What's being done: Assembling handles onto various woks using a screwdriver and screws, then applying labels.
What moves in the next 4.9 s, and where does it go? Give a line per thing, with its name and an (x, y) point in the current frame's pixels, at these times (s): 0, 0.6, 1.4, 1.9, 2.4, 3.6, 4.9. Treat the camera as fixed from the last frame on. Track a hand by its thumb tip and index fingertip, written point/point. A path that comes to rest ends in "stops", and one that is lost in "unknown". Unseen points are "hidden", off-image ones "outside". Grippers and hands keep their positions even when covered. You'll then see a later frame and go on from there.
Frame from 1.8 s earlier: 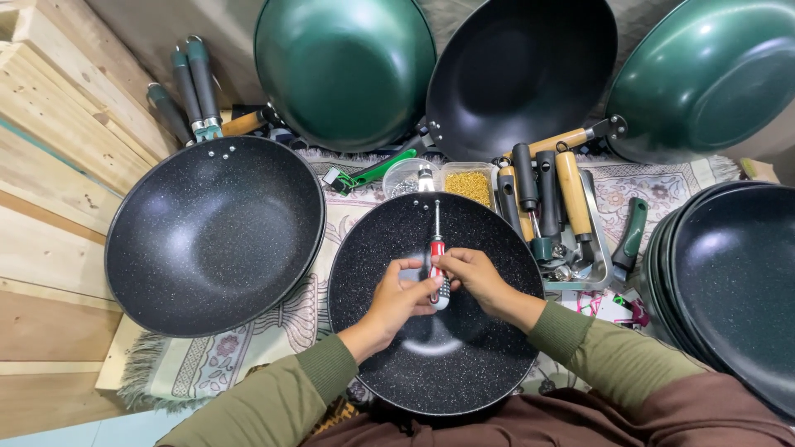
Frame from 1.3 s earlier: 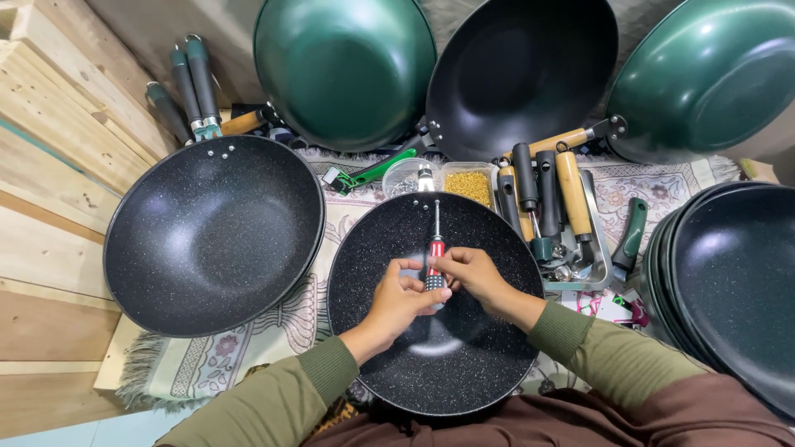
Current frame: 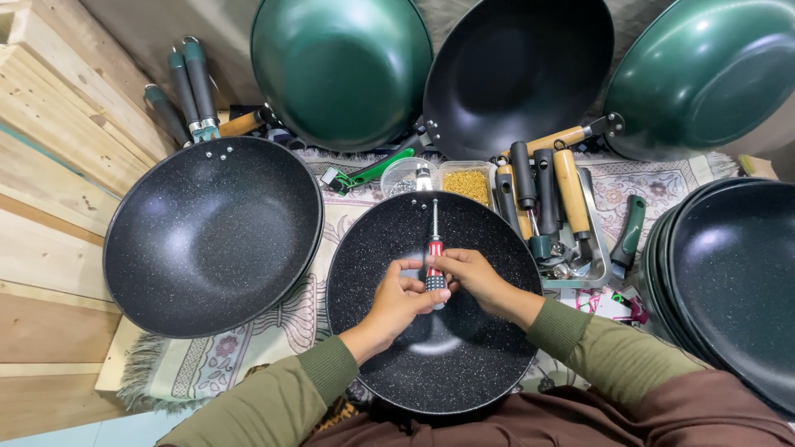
red and white screwdriver: (435, 257) (436, 257) (435, 261) (482, 239) (559, 203) (531, 229) hidden
left hand: (445, 293)/(418, 267) (439, 285)/(417, 265) (443, 301)/(422, 261) (488, 297)/(476, 240) (570, 268)/(551, 209) (550, 265)/(551, 213) (461, 239)/(450, 198)
right hand: (429, 260)/(436, 274) (428, 256)/(436, 271) (428, 267)/(432, 279) (475, 253)/(471, 255) (558, 218)/(566, 221) (549, 224)/(552, 216) (519, 235)/(518, 231)

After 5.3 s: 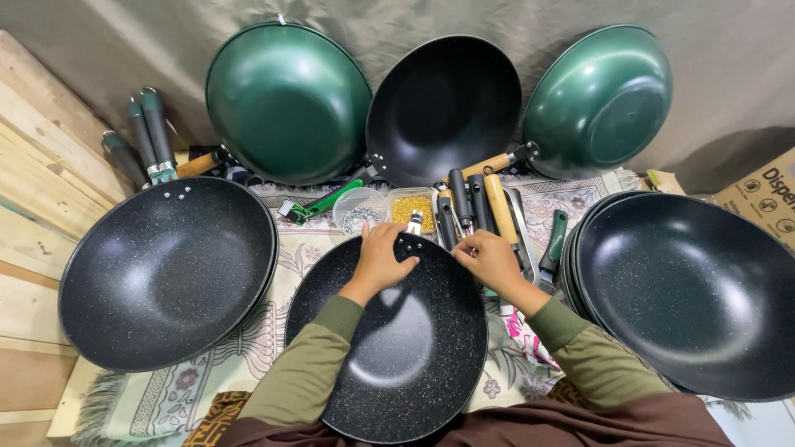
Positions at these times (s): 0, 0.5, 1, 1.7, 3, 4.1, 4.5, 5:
black speckled wok: (386, 335) (386, 346) stops
black tubular handle grip: (460, 196) (460, 196) (460, 196) (460, 196) (463, 177) (428, 251) (431, 280) (433, 289)
left hand: (417, 263)/(407, 228) (444, 277)/(437, 249) (453, 293)/(449, 266) (478, 293)/(454, 246) (490, 199)/(474, 186) (441, 268)/(433, 239) (429, 295)/(427, 265) (430, 305)/(434, 284)
right hand: (458, 254)/(459, 252) (467, 251)/(455, 233) (479, 262)/(468, 257) (484, 271)/(458, 249) (477, 201)/(475, 193) (438, 273)/(435, 245) (419, 285)/(419, 263) (418, 277)/(419, 262)

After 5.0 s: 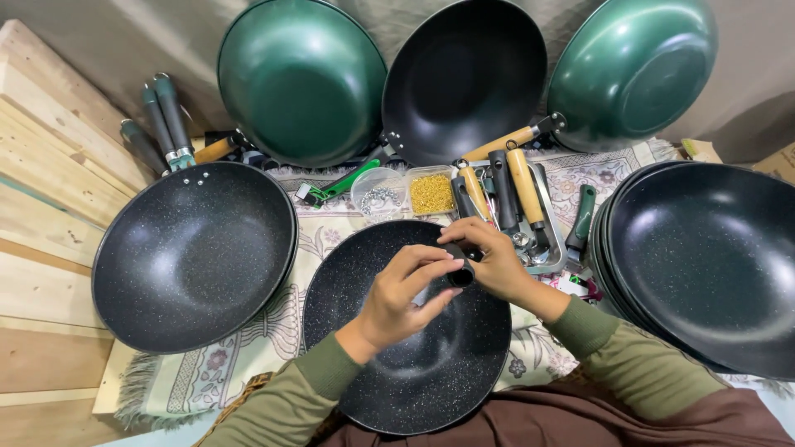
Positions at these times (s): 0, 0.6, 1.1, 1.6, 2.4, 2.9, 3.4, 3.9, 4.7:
black tubular handle grip: (457, 267) (430, 235) (437, 243) (440, 255) (438, 254) (440, 254) (453, 240) (466, 240) (537, 213)
left hand: (455, 284)/(459, 262) (416, 241)/(401, 208) (401, 236)/(403, 234) (419, 245)/(417, 235) (421, 246)/(415, 229) (423, 249)/(419, 232) (428, 254)/(438, 251) (448, 274)/(456, 281) (498, 249)/(498, 237)
right hand: (442, 256)/(442, 240) (449, 255)/(440, 229) (444, 255)/(446, 230) (439, 261)/(440, 241) (445, 266)/(440, 251) (442, 266)/(442, 243) (449, 249)/(455, 228) (464, 225)/(460, 222) (543, 227)/(529, 208)

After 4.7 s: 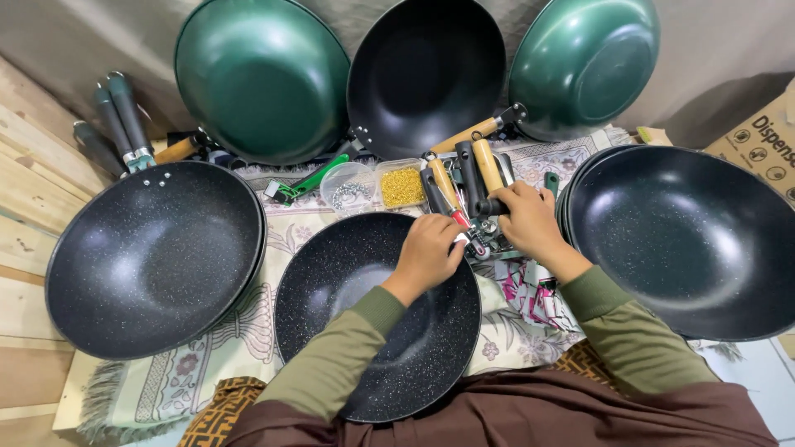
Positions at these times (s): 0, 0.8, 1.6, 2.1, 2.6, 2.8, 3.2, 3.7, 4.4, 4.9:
black speckled wok: (376, 317) (364, 345) stops
black tubular handle grip: (501, 204) (505, 217) (481, 219) (477, 216) (478, 216) (478, 216) (479, 218) (479, 219) (479, 223) (472, 224)
left hand: (464, 240)/(464, 228) (448, 262)/(423, 250) (452, 255)/(440, 247) (452, 256)/(440, 248) (452, 256)/(439, 247) (452, 256)/(440, 248) (452, 256)/(440, 248) (453, 257)/(440, 248) stops
right hand: (507, 217)/(493, 199) (508, 230)/(488, 219) (489, 228)/(466, 223) (484, 223)/(462, 225) (481, 223)/(458, 225) (481, 224)/(459, 226) (484, 226)/(459, 225) (483, 228)/(460, 226) (480, 236)/(458, 229) (471, 238)/(451, 235)

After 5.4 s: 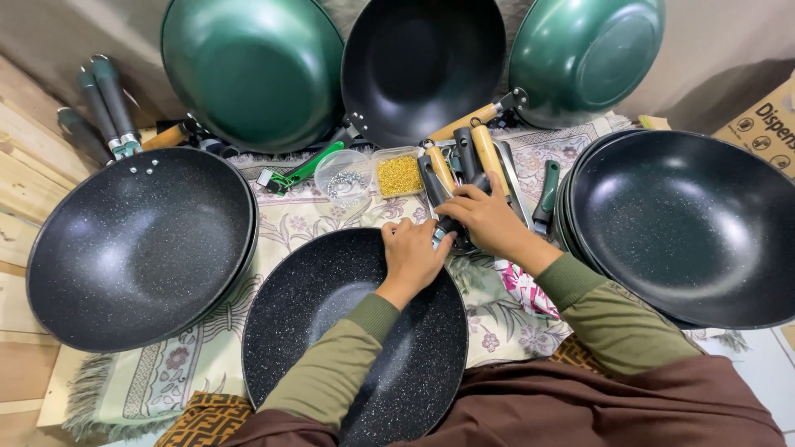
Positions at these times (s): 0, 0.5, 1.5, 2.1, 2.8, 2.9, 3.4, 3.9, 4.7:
black tubular handle grip: (462, 207) (437, 194) (430, 185) stops
green handle end cap: hidden hidden hidden hidden hidden hidden (486, 194) (456, 199) (413, 235)
long metal eye bolt: hidden hidden hidden hidden hidden hidden (497, 141) (474, 140) (445, 165)
left hand: (450, 237)/(432, 231) (434, 220)/(415, 219) (508, 185)/(479, 173) (538, 170)/(478, 167) (530, 172)/(479, 162) (529, 177)/(482, 161) (517, 185)/(500, 168) (451, 215)/(437, 196) (410, 241)/(405, 217)
right hand: (458, 212)/(442, 211) (471, 206)/(449, 165) (473, 200)/(475, 199) (492, 193)/(494, 195) (497, 186)/(499, 192) (493, 180)/(495, 187) (489, 170)/(491, 179) (468, 174)/(460, 180) (419, 218)/(424, 216)

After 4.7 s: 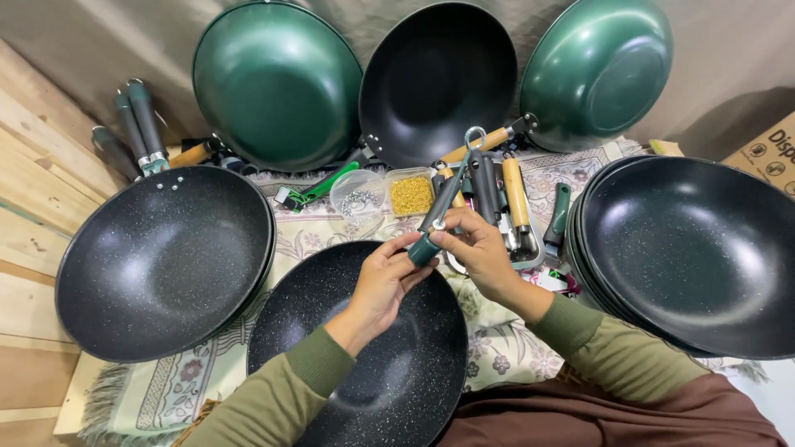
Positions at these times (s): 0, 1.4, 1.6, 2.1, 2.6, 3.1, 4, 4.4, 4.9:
green handle end cap: (424, 251) (421, 247) (416, 239) (406, 225) (400, 216) (448, 206) (452, 213) (446, 230) (423, 238)
long metal eye bolt: (457, 184) (476, 203) (480, 215) (463, 216) (434, 208) (425, 211) (431, 221) (435, 237) (416, 242)
left hand: (421, 257)/(416, 233) (416, 249)/(418, 257) (405, 241)/(406, 248) (388, 223)/(388, 235) (379, 213)/(379, 225) (386, 213)/(385, 223) (384, 233)/(375, 243) (417, 256)/(416, 276) (408, 255)/(413, 245)
right hand: (431, 234)/(435, 233) (432, 240)/(431, 233) (434, 238)/(429, 228) (433, 245)/(428, 213) (464, 196)/(439, 200) (477, 193)/(454, 206) (480, 197)/(472, 199) (470, 202)/(464, 208) (443, 229)/(443, 226)

